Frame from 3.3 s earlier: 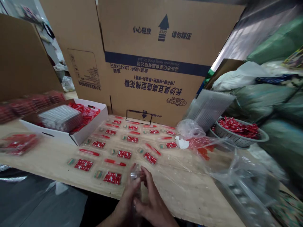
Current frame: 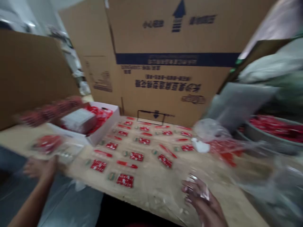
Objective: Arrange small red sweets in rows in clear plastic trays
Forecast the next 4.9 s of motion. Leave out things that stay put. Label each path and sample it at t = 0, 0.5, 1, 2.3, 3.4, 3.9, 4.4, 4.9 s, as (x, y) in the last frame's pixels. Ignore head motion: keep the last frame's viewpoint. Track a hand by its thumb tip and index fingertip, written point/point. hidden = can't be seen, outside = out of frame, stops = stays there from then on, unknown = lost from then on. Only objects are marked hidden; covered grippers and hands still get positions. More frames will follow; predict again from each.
clear plastic tray: (197, 188) (203, 206) (203, 206) (203, 206) (203, 206) (206, 219) (210, 218) hidden
handful of small red sweets: hidden hidden (233, 155) (169, 175) (185, 192) (187, 192) (191, 197) (187, 195)
right hand: (192, 191)/(191, 176) (204, 169)/(198, 161) (226, 144)/(228, 147) (174, 181)/(171, 176) (209, 203)/(206, 206) outside (216, 226)/(212, 214) (199, 215)/(194, 204)

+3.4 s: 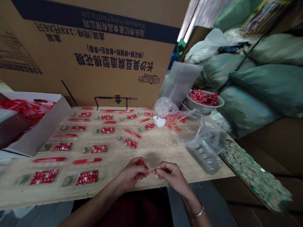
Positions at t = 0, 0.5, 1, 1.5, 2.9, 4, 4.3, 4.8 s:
handful of small red sweets: (141, 168) (144, 166) (147, 169) (143, 169) (145, 176) (142, 179) (145, 180) (142, 175)
left hand: (144, 170)/(142, 165) (151, 171)/(150, 168) (155, 174)/(152, 170) (153, 176)/(147, 171) (154, 184)/(149, 179) (152, 173)/(150, 174) (151, 171)/(151, 174) (147, 164)/(145, 170)
right hand: (158, 168)/(158, 170) (169, 184)/(165, 182) (164, 181)/(162, 174) (153, 179)/(149, 174) (154, 185)/(154, 187) (163, 177)/(162, 179) (152, 177)/(152, 176) (145, 178)/(143, 180)

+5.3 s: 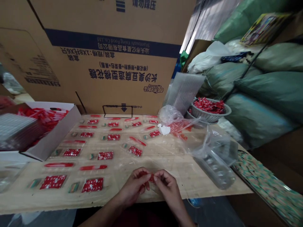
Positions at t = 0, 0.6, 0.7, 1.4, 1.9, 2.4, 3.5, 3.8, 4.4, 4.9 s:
handful of small red sweets: (147, 180) (143, 176) (143, 176) (148, 187) (148, 190) (147, 188) (141, 177) (141, 177) (139, 179) (141, 181)
left hand: (152, 174)/(150, 176) (154, 178)/(148, 175) (153, 178)/(149, 173) (155, 178)/(154, 186) (156, 177)/(156, 185) (153, 174)/(156, 182) (151, 178)/(145, 177) (150, 179)/(144, 177) (150, 182)/(143, 181) (149, 194)/(146, 187)
right hand: (154, 177)/(154, 180) (156, 183)/(153, 185) (156, 183)/(153, 182) (158, 184)/(155, 182) (163, 184)/(159, 187) (154, 181)/(153, 183) (152, 180)/(152, 180) (151, 178)/(151, 177) (151, 182)/(152, 184) (152, 189)/(151, 190)

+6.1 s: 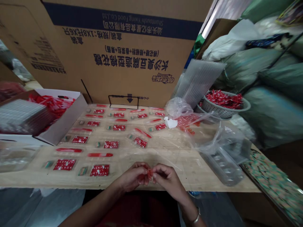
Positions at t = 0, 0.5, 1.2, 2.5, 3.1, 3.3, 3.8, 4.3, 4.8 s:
handful of small red sweets: (146, 176) (146, 172) (143, 170) (146, 168) (145, 174) (145, 175) (147, 166) (146, 167) (143, 174)
left hand: (150, 174)/(150, 174) (150, 165)/(147, 166) (154, 173)/(152, 174) (156, 170)/(154, 170) (155, 167)/(153, 170) (154, 163)/(153, 170) (149, 163)/(150, 158) (148, 164)/(147, 161) (151, 179)/(148, 177)
right hand: (152, 173)/(151, 175) (151, 171)/(151, 175) (151, 171)/(152, 175) (162, 171)/(160, 173) (158, 170)/(156, 171) (162, 173)/(156, 167) (153, 169)/(150, 170) (152, 167)/(152, 171) (151, 173)/(150, 176)

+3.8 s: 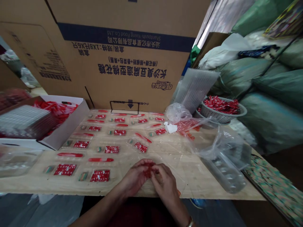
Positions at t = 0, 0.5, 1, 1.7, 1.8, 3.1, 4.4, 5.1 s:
handful of small red sweets: (148, 170) (147, 172) (144, 178) (147, 180) (147, 182) (161, 173) (155, 177) (154, 169)
left hand: (150, 167)/(151, 163) (149, 169)/(148, 166) (152, 184)/(149, 181) (156, 176)/(154, 174) (156, 176)/(154, 172) (166, 171)/(162, 170) (160, 178)/(158, 173) (168, 173)/(161, 174)
right hand: (154, 173)/(151, 175) (153, 172)/(153, 176) (152, 177)/(151, 181) (159, 174)/(155, 174) (159, 169)/(155, 170) (166, 179)/(167, 182) (165, 180)/(164, 182) (161, 171)/(164, 174)

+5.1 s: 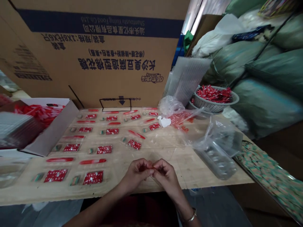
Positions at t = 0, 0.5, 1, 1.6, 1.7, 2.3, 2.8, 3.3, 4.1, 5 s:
handful of small red sweets: (144, 168) (146, 178) (146, 177) (144, 172) (144, 174) (143, 170) (143, 173) (142, 178) (140, 170) (141, 176)
left hand: (157, 171)/(151, 172) (154, 177)/(153, 181) (154, 169)/(155, 174) (149, 163)/(152, 164) (149, 166)/(152, 164) (153, 173)/(150, 170) (155, 178)/(150, 175) (149, 165)/(147, 175) (137, 153)/(147, 157) (146, 169)/(146, 169)
right hand: (151, 169)/(155, 171) (155, 173)/(157, 174) (156, 170)/(154, 169) (170, 153)/(168, 154) (169, 155)/(167, 155) (153, 171)/(149, 173) (154, 177)/(148, 178) (150, 172)/(148, 170) (153, 163)/(149, 161) (145, 174)/(142, 168)

